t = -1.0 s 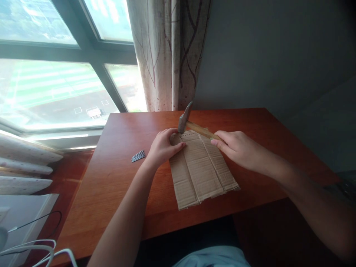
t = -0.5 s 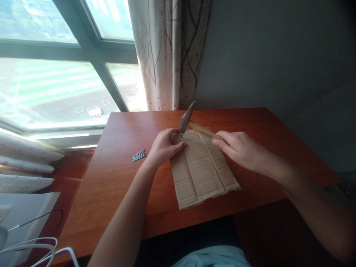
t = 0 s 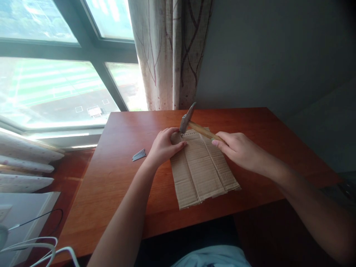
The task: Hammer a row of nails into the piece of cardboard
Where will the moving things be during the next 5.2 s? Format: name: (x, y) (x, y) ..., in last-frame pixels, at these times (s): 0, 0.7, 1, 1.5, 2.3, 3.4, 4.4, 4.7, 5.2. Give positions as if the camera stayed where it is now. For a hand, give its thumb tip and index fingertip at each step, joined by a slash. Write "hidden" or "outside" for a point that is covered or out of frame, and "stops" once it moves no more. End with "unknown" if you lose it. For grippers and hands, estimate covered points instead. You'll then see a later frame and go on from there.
hammer with wooden handle: (206, 133) (228, 139) (227, 141) (237, 142) (228, 144) (236, 138) (266, 112) (266, 118) (265, 121)
brown cardboard sheet: (202, 166) (202, 166) (205, 165) (215, 166) (207, 169) stops
steel nail: (182, 136) (182, 136) (184, 134) (193, 132) (187, 137) stops
left hand: (185, 143)/(182, 132) (173, 135)/(171, 135) (176, 135)/(175, 133) (183, 132)/(183, 129) (176, 138)/(178, 136) (201, 159)/(200, 154) (199, 160)/(200, 151) stops
right hand: (213, 142)/(225, 149) (222, 147)/(229, 152) (219, 151)/(226, 152) (231, 151)/(236, 153) (222, 154)/(229, 156) (232, 144)/(228, 150) (253, 119)/(247, 135) (251, 124)/(247, 138) (250, 128)/(245, 139)

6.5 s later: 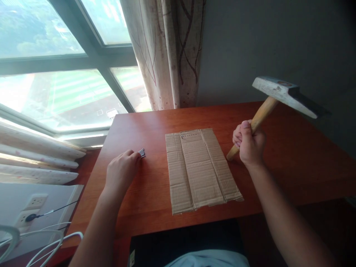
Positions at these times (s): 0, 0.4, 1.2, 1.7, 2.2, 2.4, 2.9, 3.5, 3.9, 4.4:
hammer with wooden handle: (263, 112) (265, 112) (265, 111) (267, 112) (265, 112) (265, 112) (265, 111) (265, 111) (263, 111) (233, 118)
steel nail: hidden (148, 151) (184, 133) stops
left hand: (139, 157)/(139, 160) (147, 154)/(146, 155) (183, 134)/(183, 133) stops
right hand: (246, 121)/(245, 138) (246, 122)/(246, 137) (245, 122)/(246, 137) (246, 122)/(247, 137) (246, 121)/(247, 137) (246, 121)/(247, 137) (245, 121)/(246, 137) (246, 121)/(246, 137) (244, 122)/(246, 137) (228, 126)/(233, 134)

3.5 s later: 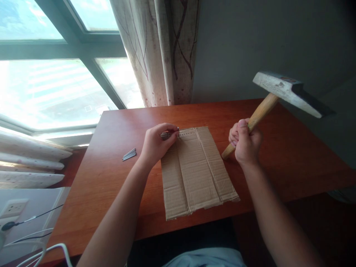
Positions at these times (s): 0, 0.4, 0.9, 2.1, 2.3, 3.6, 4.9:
hammer with wooden handle: (263, 110) (260, 110) (230, 117) (204, 123) (202, 127) (201, 130) (240, 112)
left hand: (178, 133)/(177, 133) (177, 134)/(177, 133) (176, 134)/(178, 133) (176, 135)/(177, 134) (176, 135)/(178, 134) (184, 143)/(182, 134) (172, 129)/(172, 128)
right hand: (243, 120)/(243, 136) (242, 120)/(242, 136) (225, 125)/(229, 133) (208, 132)/(225, 142) (207, 134)/(223, 144) (206, 137)/(221, 147) (229, 116)/(234, 132)

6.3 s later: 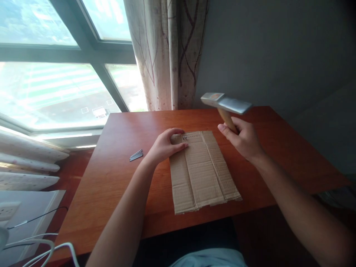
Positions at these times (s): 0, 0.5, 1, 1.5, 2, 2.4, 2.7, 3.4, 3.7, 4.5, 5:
hammer with wooden handle: (229, 121) (262, 117) (260, 117) (264, 118) (266, 116) (263, 116) (264, 116) (263, 116) stops
steel nail: hidden hidden hidden hidden hidden hidden hidden (144, 155) (178, 128) (189, 134) (188, 134)
left hand: (186, 144)/(184, 134) (186, 144)/(184, 134) (186, 136)/(181, 127) (145, 144)/(144, 143) (137, 159)/(138, 159) (138, 158)/(137, 160) (138, 158)/(137, 158) (145, 158)/(144, 158) (180, 133)/(178, 131) (188, 133)/(188, 133) (187, 133)/(187, 133)
right hand: (219, 126)/(232, 136) (245, 120)/(243, 137) (246, 118)/(245, 134) (250, 119)/(247, 137) (254, 118)/(248, 136) (250, 118)/(246, 137) (250, 119)/(247, 137) (249, 119)/(246, 137) stops

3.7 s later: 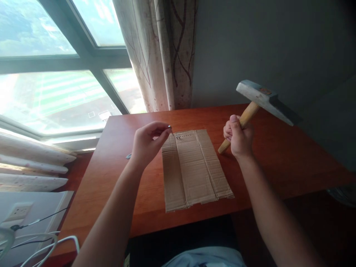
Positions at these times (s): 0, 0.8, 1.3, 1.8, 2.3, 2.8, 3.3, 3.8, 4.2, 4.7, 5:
hammer with wooden handle: (249, 113) (251, 113) (249, 114) (249, 114) (245, 114) (209, 124) (201, 126) (200, 128) (201, 126) (200, 130) (202, 129)
steel nail: (169, 128) (181, 133) (180, 134) (181, 134) stops
left hand: (171, 133)/(170, 131) (180, 133)/(181, 132) (180, 133)/(180, 132) (180, 133)/(180, 133) (180, 134)/(181, 133) (179, 134)/(181, 134) (179, 135)/(182, 134) (179, 135)/(182, 134) (180, 135)/(182, 135) (180, 136)/(182, 136) (181, 138)/(182, 137)
right hand: (234, 116)/(235, 134) (237, 115)/(237, 134) (235, 116)/(236, 134) (235, 117)/(235, 134) (231, 117)/(233, 134) (206, 130)/(223, 139) (202, 132)/(219, 139) (201, 134)/(216, 141) stops

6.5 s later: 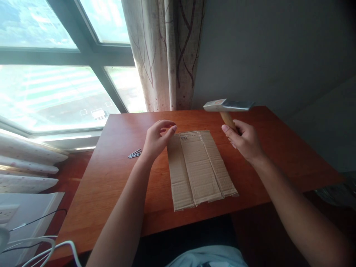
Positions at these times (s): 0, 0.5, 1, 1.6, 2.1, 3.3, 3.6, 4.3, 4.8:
hammer with wooden handle: (229, 122) (247, 118) (248, 120) (256, 120) (254, 120) (257, 119) (258, 118) (255, 119) (252, 119)
steel nail: hidden hidden hidden hidden (144, 151) (191, 128) (188, 133) stops
left hand: (176, 128)/(175, 126) (151, 142)/(151, 141) (137, 155)/(136, 156) (137, 156)/(136, 159) (145, 153)/(144, 154) (189, 128)/(188, 128) (187, 132)/(187, 132) stops
right hand: (222, 126)/(234, 136) (240, 120)/(239, 136) (239, 124)/(239, 139) (246, 124)/(245, 140) (245, 124)/(243, 140) (247, 124)/(246, 140) (248, 123)/(246, 139) (244, 124)/(244, 139) (242, 125)/(242, 139)

